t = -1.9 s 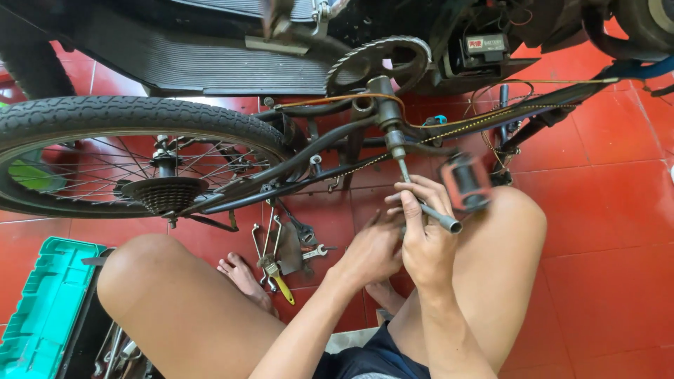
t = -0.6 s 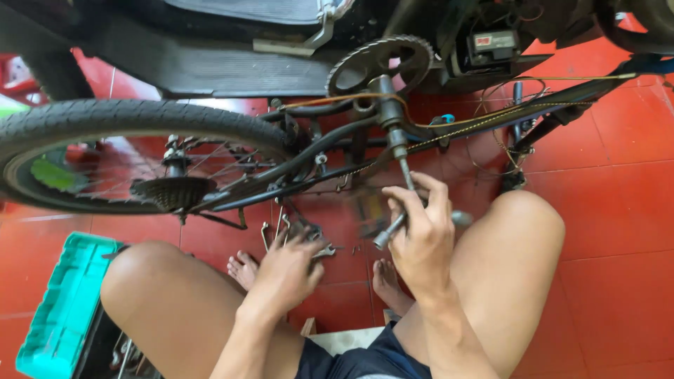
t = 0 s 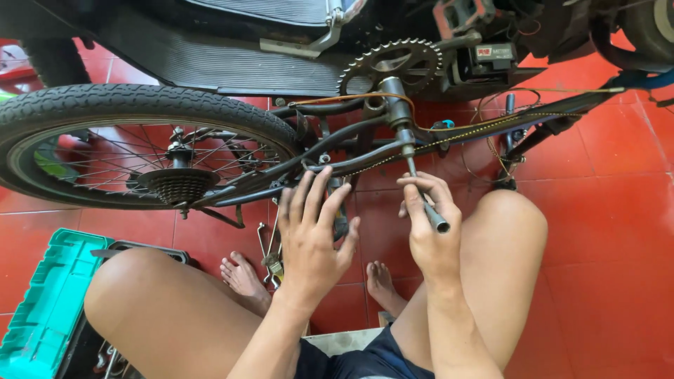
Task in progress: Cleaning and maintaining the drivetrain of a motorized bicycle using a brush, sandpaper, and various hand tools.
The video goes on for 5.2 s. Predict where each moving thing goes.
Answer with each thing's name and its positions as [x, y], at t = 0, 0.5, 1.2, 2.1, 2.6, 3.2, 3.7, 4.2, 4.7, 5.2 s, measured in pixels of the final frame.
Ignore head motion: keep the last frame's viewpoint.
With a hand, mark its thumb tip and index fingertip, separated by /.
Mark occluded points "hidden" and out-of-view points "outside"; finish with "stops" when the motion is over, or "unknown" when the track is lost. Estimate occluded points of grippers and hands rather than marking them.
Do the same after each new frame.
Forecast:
Y-shaped socket wrench: [423, 200] [420, 206] [327, 279] [331, 288] stops
crank arm with orange pedal: [337, 211] [349, 216] [322, 217] [322, 217] [322, 217] [322, 217] [322, 217] [322, 217] [344, 205] [355, 204]
toothed chainring with crank: [390, 72] [390, 72] [390, 72] [390, 72] [390, 72] [390, 72] [390, 72] [390, 72] [390, 72] [377, 59]
yellow and silver open-end wrench: [276, 270] [276, 270] hidden [273, 272] [271, 271] [258, 268] [281, 284] [199, 334] [329, 184] [349, 173]
orange-handled screwdriver: hidden hidden hidden hidden hidden [301, 257] [298, 288] [423, 232] [380, 172] [392, 171]
small silver open-end wrench: [313, 251] [313, 251] [313, 251] [313, 251] [311, 262] [296, 277] [277, 253] hidden hidden hidden
left hand: [360, 221]/[348, 184] [368, 237]/[365, 204] [295, 250]/[290, 238] [281, 281]/[279, 275] [285, 282]/[282, 276] [293, 263]/[289, 285] [288, 264]/[288, 267] [274, 329]/[210, 310] [326, 186]/[320, 167] [341, 174]/[348, 154]
right hand: [410, 184]/[397, 187] [404, 186]/[401, 194] [334, 288]/[332, 284] [319, 254]/[324, 238] [325, 263]/[328, 247] [311, 265]/[311, 270] [313, 306]/[322, 298] [382, 242]/[379, 259] [358, 178]/[356, 181] [359, 178]/[361, 165]

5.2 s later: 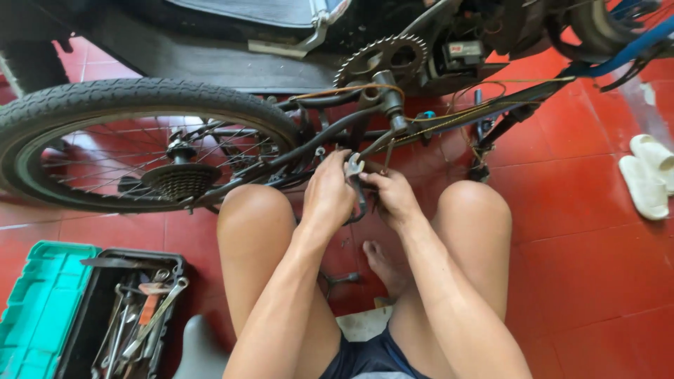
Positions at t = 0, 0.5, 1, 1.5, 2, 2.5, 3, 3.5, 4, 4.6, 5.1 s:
crank arm with orange pedal: [356, 198] [348, 211] [346, 216] [320, 196] stops
yellow and silver open-end wrench: [353, 168] [369, 139] [374, 124] [371, 124] [367, 126] [369, 127] [372, 127] [369, 126] [371, 130] [373, 131] [369, 127]
orange-handled screwdriver: [386, 166] [422, 137] [415, 133] [429, 124] [422, 120] [421, 119] [423, 119] [421, 113] [427, 122] stops
left hand: [344, 171]/[348, 152] [360, 147]/[388, 111] [386, 133]/[389, 118] [389, 126]/[385, 122] [383, 116]/[381, 114] [379, 129]/[374, 123] [382, 124]/[378, 120] [378, 128]/[372, 128] [379, 127]/[376, 132] [380, 134]/[373, 130] [381, 126]/[375, 126]
right hand: [357, 174]/[357, 162] [393, 146]/[396, 132] [398, 151]/[399, 130] [408, 122]/[407, 115] [400, 116]/[401, 111] [397, 114]/[400, 109] [400, 112]/[399, 111] [396, 105]/[396, 102] [400, 113]/[402, 109] stops

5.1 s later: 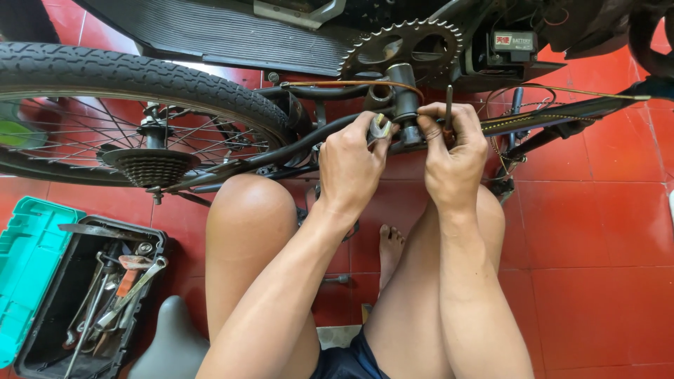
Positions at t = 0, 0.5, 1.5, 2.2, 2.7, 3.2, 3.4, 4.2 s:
orange-handled screwdriver: [449, 131] [444, 135] [442, 145] [447, 137] [449, 137] [438, 138] [439, 148] [447, 153]
left hand: [392, 130]/[385, 128] [394, 124]/[382, 124] [396, 126]/[388, 120] [395, 125]/[390, 120] [396, 129]/[394, 121] stops
right hand: [417, 113]/[417, 110] [420, 127]/[421, 116] [420, 131]/[421, 109] [421, 117]/[420, 111] [423, 116]/[423, 113] [422, 125]/[420, 119] [426, 137]/[425, 103] [427, 147]/[424, 126]

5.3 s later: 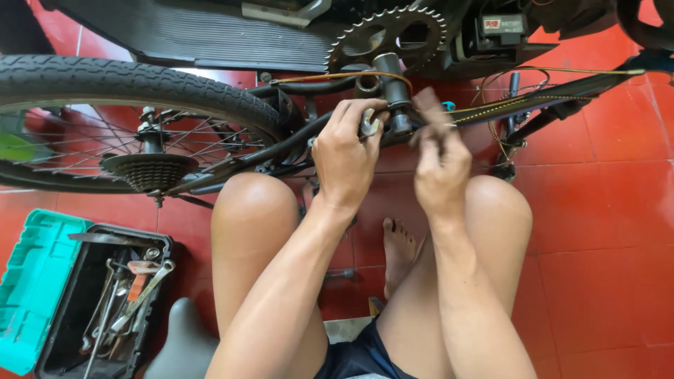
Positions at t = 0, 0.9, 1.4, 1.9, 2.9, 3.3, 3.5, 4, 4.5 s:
yellow and silver open-end wrench: [369, 123] [373, 122] [368, 125] [365, 129] [385, 117] [547, 34] [447, 40] [425, 10] [475, 46]
orange-handled screwdriver: [440, 142] [437, 147] [448, 136] [450, 145] [444, 194] [571, 108] [577, 15] [405, 47] [442, 75]
bottom bracket lock ring: [399, 106] [404, 104] [399, 106] [397, 108] [419, 105] stops
left hand: [389, 116]/[388, 105] [388, 115]/[387, 104] [386, 118]/[387, 108] [383, 118]/[386, 108] [427, 113]/[428, 88] [561, 81]/[570, 34] [483, 72]/[477, 36] [416, 30]/outside [435, 55]/[452, 7]
right hand: [426, 141]/[419, 104] [427, 150]/[416, 130] [435, 140]/[436, 108] [437, 142]/[431, 104] [396, 183]/[408, 147] [499, 88]/[501, 78] [544, 32]/outside [435, 90]/[463, 47] [499, 49]/[477, 42]

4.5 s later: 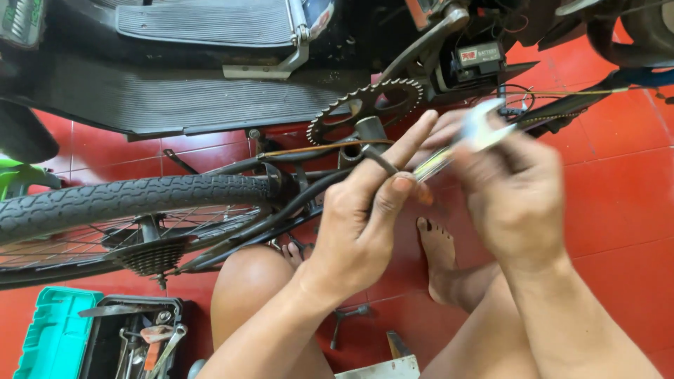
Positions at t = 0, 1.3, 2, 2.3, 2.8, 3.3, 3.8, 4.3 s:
yellow and silver open-end wrench: [448, 155] [603, 125] [564, 115] [577, 113] [586, 110] [586, 109] [585, 112] [603, 134]
orange-handled screwdriver: [419, 192] [488, 140] [464, 142] [472, 138] [474, 136] [474, 139] [475, 138] [463, 134]
left hand: [409, 178]/[420, 122] [376, 186]/[380, 174] [402, 171]/[411, 162] [401, 171]/[412, 163] [402, 173]/[413, 158] [402, 172]/[409, 163] [416, 174]/[411, 162] [428, 164]/[429, 157]
right hand: [473, 151]/[450, 141] [553, 105]/[559, 107] [520, 109]/[527, 109] [533, 104]/[535, 106] [540, 105]/[549, 110] [542, 106]/[546, 111] [542, 106]/[545, 110] [593, 89]/[595, 79]

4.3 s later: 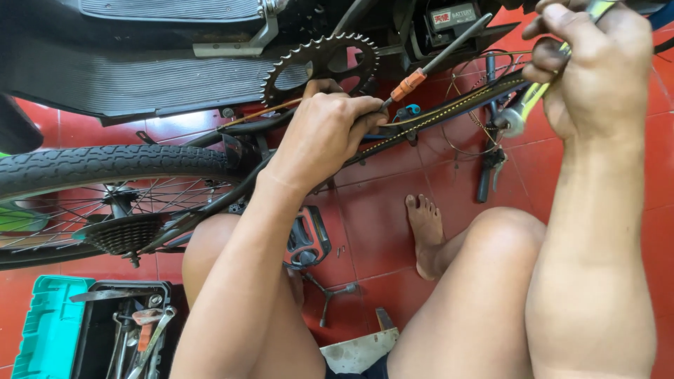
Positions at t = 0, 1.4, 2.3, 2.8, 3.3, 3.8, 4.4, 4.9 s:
yellow and silver open-end wrench: [550, 72] [538, 54] [533, 46] outside [510, 7] [513, 28] hidden hidden
right hand: [534, 25]/[536, 15] [537, 39]/outside [542, 29]/[520, 43] [559, 11]/outside [552, 44]/[552, 19] [548, 52]/[544, 20] [569, 64]/[562, 46] [555, 49]/[549, 32]

